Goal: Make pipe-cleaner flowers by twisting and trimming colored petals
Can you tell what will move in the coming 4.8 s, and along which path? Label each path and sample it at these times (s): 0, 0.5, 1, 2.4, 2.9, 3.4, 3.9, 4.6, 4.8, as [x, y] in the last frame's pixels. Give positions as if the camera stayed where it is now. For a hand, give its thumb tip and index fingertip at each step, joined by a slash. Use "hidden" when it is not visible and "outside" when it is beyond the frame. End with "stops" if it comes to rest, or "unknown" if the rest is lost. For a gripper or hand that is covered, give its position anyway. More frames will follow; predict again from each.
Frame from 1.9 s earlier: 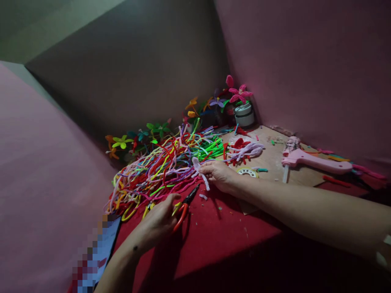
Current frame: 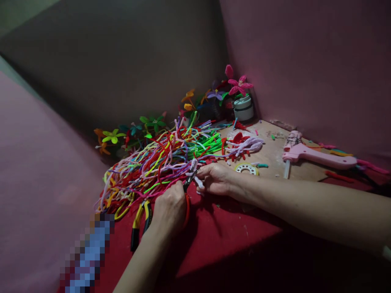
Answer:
lavender pipe-cleaner petal: [194, 169] [195, 169] [185, 172] [193, 142] [236, 140] [243, 145] stops
red and yellow handled scissors: [186, 189] [175, 197] [181, 206] stops
left hand: [181, 195]/[182, 190] [171, 199]/[172, 199] [185, 175]/[188, 173] [198, 151]/[199, 160] [237, 136]/[234, 141] [206, 148]/[205, 152] [172, 170]/[175, 168] [172, 173]/[175, 173] [170, 171]/[173, 172]
right hand: [198, 178]/[198, 171] [194, 175]/[197, 174] [191, 180]/[195, 183] [189, 196]/[194, 201] unknown

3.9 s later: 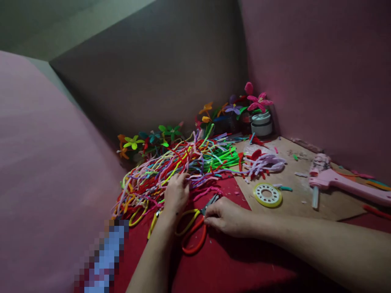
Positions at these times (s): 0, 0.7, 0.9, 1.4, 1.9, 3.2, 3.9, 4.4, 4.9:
left hand: [190, 181]/[192, 179] [189, 184]/[191, 184] [188, 183]/[190, 184] [184, 179]/[185, 180] [169, 175]/[169, 177] [150, 178]/[148, 184] [160, 177]/[156, 172] [171, 179]/[170, 175] [183, 182]/[185, 182]
right hand: [208, 222]/[210, 230] [205, 220]/[208, 227] [201, 214]/[204, 222] [221, 167]/[219, 157] [230, 169]/[229, 171] [229, 175]/[226, 177] [218, 179]/[210, 172] [212, 185]/[200, 178] [206, 197]/[200, 192]

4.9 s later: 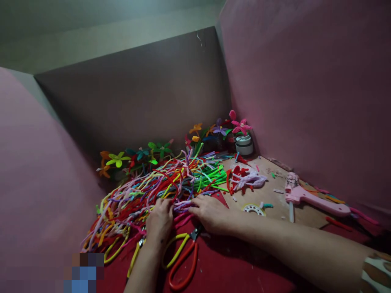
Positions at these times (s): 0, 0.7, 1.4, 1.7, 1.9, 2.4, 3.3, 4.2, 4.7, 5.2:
long red pipe cleaner: hidden [160, 188] [143, 162] [190, 181] [200, 190] [187, 198] [181, 200] [182, 200] [182, 201] [190, 194]
left hand: [172, 204]/[174, 203] [155, 191]/[156, 190] [150, 175]/[148, 172] [178, 191]/[180, 188] [193, 207]/[194, 203] [184, 211]/[186, 210] [157, 205]/[158, 199] [157, 206]/[154, 203] [151, 210]/[148, 218] [158, 215]/[161, 211]
right hand: [197, 219]/[190, 213] [200, 216]/[199, 220] [199, 227]/[198, 226] [191, 212]/[186, 200] [198, 191]/[193, 198] [198, 197]/[195, 197] [207, 185]/[206, 185] [211, 186]/[209, 184] [212, 180]/[211, 180] [216, 172]/[216, 172]

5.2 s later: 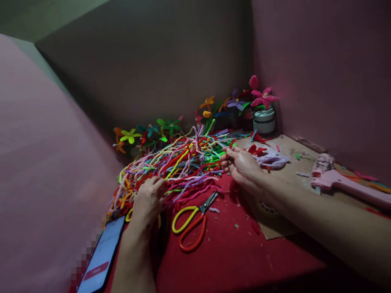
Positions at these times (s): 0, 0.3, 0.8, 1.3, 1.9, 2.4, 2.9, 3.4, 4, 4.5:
long red pipe cleaner: [199, 171] [201, 173] [185, 157] [186, 155] [188, 154] stops
red pipe-cleaner petal: hidden [253, 149] [256, 150] [258, 152] [256, 142] [253, 140] [256, 131] [245, 122] [243, 139] [243, 139]
left hand: [168, 188]/[170, 184] [186, 184]/[188, 179] [178, 181]/[177, 178] [177, 181]/[176, 178] [179, 182]/[178, 178] stops
right hand: [227, 149]/[227, 149] [218, 159]/[216, 158] [257, 149]/[251, 148] [265, 149]/[259, 149] [262, 139]/[256, 138] [256, 134]/[259, 130] [259, 130]/[254, 129] [246, 128]/[241, 126] [262, 153]/[259, 149] [258, 146]/[255, 143]

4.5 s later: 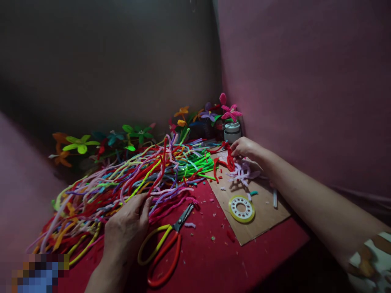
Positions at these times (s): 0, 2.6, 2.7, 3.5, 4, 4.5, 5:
long red pipe cleaner: hidden hidden hidden [147, 178] [147, 177] [158, 169] [175, 158]
left hand: [151, 200]/[149, 196] [143, 177]/[140, 173] [146, 177]/[146, 176] [157, 187]/[160, 187] [145, 185]/[147, 187] unknown
right hand: [229, 156]/[227, 153] [163, 212]/[159, 206] [168, 191]/[167, 196] [173, 192]/[159, 183] [169, 191]/[159, 180] [172, 191]/[163, 178] [166, 167]/[160, 169]

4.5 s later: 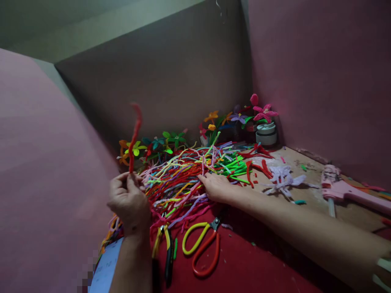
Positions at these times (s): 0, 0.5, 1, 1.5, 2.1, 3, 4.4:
long red pipe cleaner: [196, 169] [213, 159] [235, 181] [225, 177] [208, 181] [202, 186] [194, 192]
right hand: [206, 189]/[198, 177] [207, 167]/[200, 168] [237, 153]/[237, 153] [226, 162]/[220, 163] [213, 187]/[218, 198] [209, 196]/[215, 208] [213, 200]/[217, 205]

